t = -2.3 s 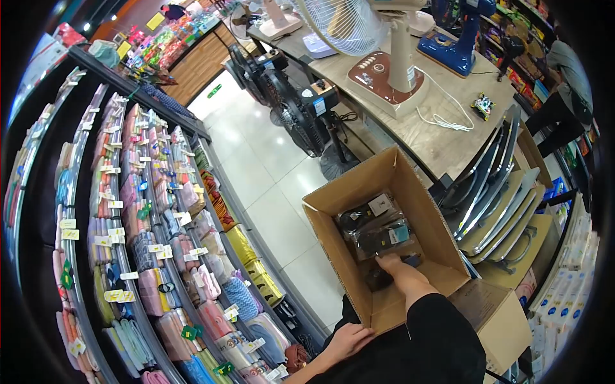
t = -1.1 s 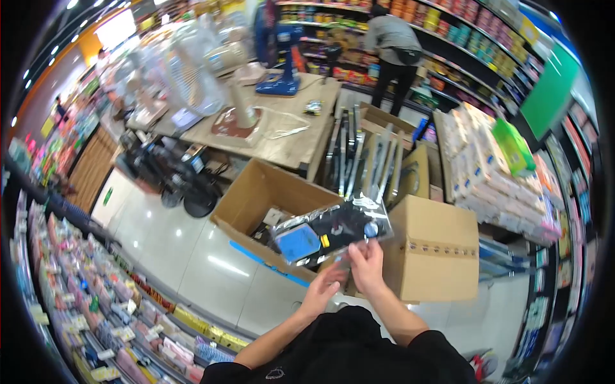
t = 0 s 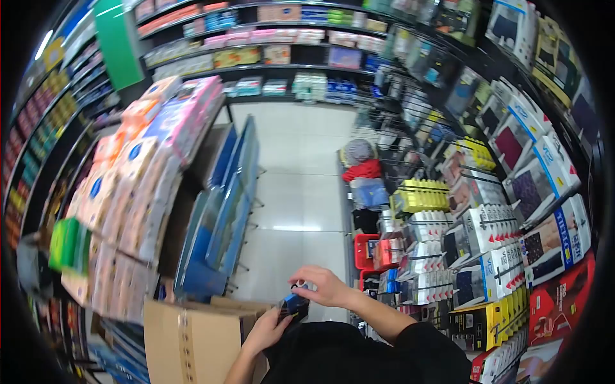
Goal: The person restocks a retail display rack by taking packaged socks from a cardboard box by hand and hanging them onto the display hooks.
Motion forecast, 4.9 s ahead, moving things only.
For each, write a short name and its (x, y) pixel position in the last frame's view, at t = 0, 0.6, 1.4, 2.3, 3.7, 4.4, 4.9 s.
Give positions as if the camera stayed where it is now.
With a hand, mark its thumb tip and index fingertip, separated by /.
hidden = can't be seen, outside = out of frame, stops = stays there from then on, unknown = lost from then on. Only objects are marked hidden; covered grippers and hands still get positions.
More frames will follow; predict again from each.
black socks pack with blue label: (293, 306) (295, 200) (385, 135) (393, 124) (431, 133) hidden hidden
left hand: (289, 316)/(287, 312) (291, 210)/(287, 204) (352, 136)/(352, 127) (340, 128)/(344, 124) (355, 142)/(357, 142) (350, 201)/(350, 202) (329, 273)/(330, 274)
right hand: (295, 290)/(294, 282) (306, 171)/(307, 170) (396, 125)/(398, 127) (403, 117)/(406, 119) (367, 137)/(368, 139) (348, 198)/(349, 201) (328, 272)/(324, 275)

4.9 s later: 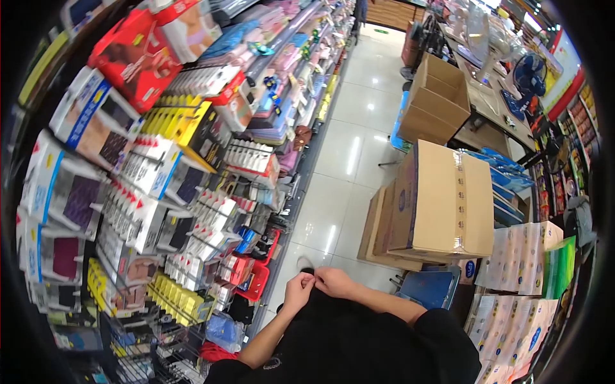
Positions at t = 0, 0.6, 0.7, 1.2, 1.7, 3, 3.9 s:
black socks pack with blue label: hidden hidden hidden hidden hidden (442, 85) (284, 102)
left hand: (314, 279)/(313, 278) (334, 170)/(334, 170) (337, 158)/(337, 160) (363, 129)/(362, 129) (419, 85)/(423, 80) (419, 79)/(422, 76) (294, 135)/(282, 134)
right hand: (315, 281)/(319, 279) (338, 168)/(340, 169) (340, 157)/(343, 158) (401, 102)/(402, 103) (439, 82)/(441, 84) (444, 84)/(445, 83) (296, 112)/(289, 109)

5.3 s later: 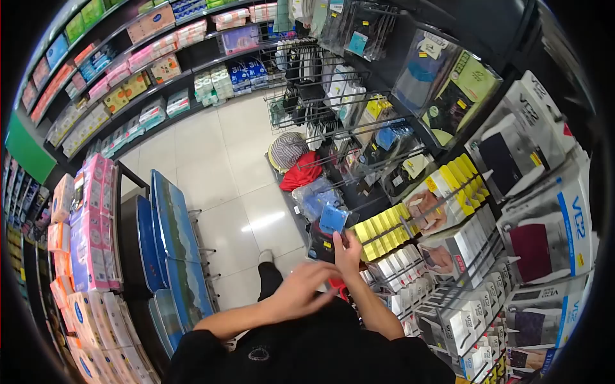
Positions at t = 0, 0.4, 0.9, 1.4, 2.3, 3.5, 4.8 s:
black socks pack with blue label: (329, 233) (314, 163) (320, 156) (366, 143) hidden hidden hidden
left hand: (332, 288)/(337, 273) (317, 291)/(343, 280) (191, 173)/(219, 174) (190, 146)/(199, 144) (304, 293)/(312, 294) outside unknown
right hand: (336, 233)/(335, 235) (327, 170)/(329, 176) (335, 170)/(334, 173) (377, 147)/(376, 155) (312, 272)/(327, 271) outside unknown

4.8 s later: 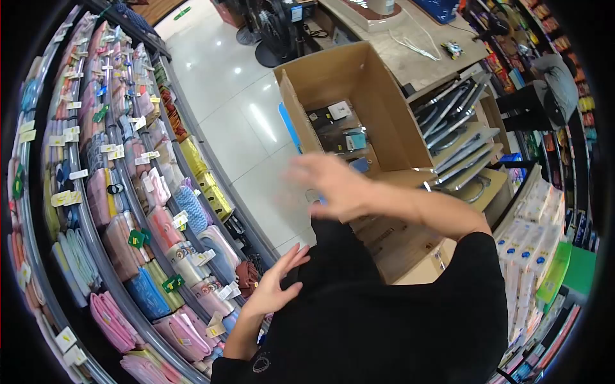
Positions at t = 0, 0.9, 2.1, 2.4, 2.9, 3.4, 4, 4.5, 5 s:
black socks pack with blue label: (355, 168) (347, 173) outside outside outside outside outside outside outside
open cardboard box: (352, 125) (369, 153) hidden hidden hidden hidden hidden hidden hidden
left hand: (300, 287)/(299, 245) (275, 259)/(271, 248) outside outside outside outside outside outside outside
right hand: (310, 211)/(289, 172) (338, 171)/(339, 172) outside outside outside outside outside outside outside

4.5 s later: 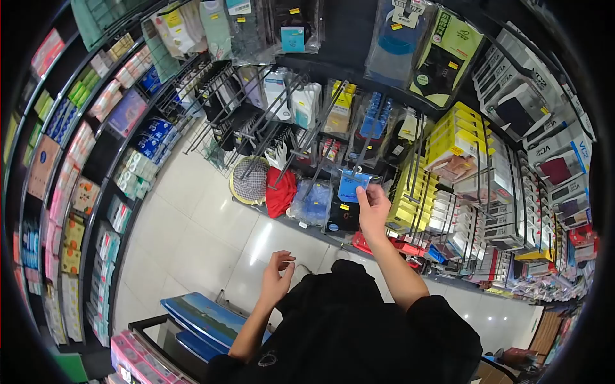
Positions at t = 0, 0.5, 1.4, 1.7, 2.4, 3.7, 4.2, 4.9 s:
black socks pack with blue label: (349, 201) (362, 155) (369, 141) (369, 141) hidden hidden hidden hidden
left hand: (292, 265)/(288, 254) (310, 256)/(307, 247) (309, 254)/(316, 250) (331, 244)/(358, 251) (443, 329)/(447, 335) unknown
right hand: (359, 188)/(360, 188) (371, 148)/(371, 151) (354, 205)/(364, 191) (316, 272)/(322, 248) (417, 346)/(437, 330) (498, 377)/(497, 380) outside (473, 381)/(473, 382)

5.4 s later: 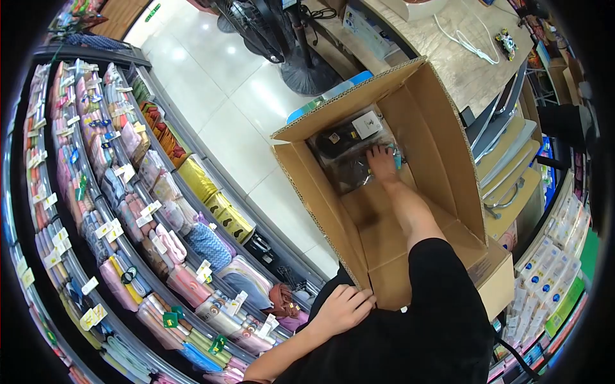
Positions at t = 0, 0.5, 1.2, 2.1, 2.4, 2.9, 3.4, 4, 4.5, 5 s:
gray socks pack with teal label: (367, 167) (372, 168) (416, 368) outside outside outside outside outside outside outside
open cardboard box: (381, 180) (397, 218) (425, 371) hidden hidden hidden hidden hidden hidden hidden
left hand: (369, 307)/(373, 299) (361, 316)/(368, 310) (384, 383)/outside outside outside outside outside outside outside outside
right hand: (373, 160)/(369, 152) (388, 185)/(385, 180) (422, 374)/(434, 359) outside outside outside outside outside outside outside

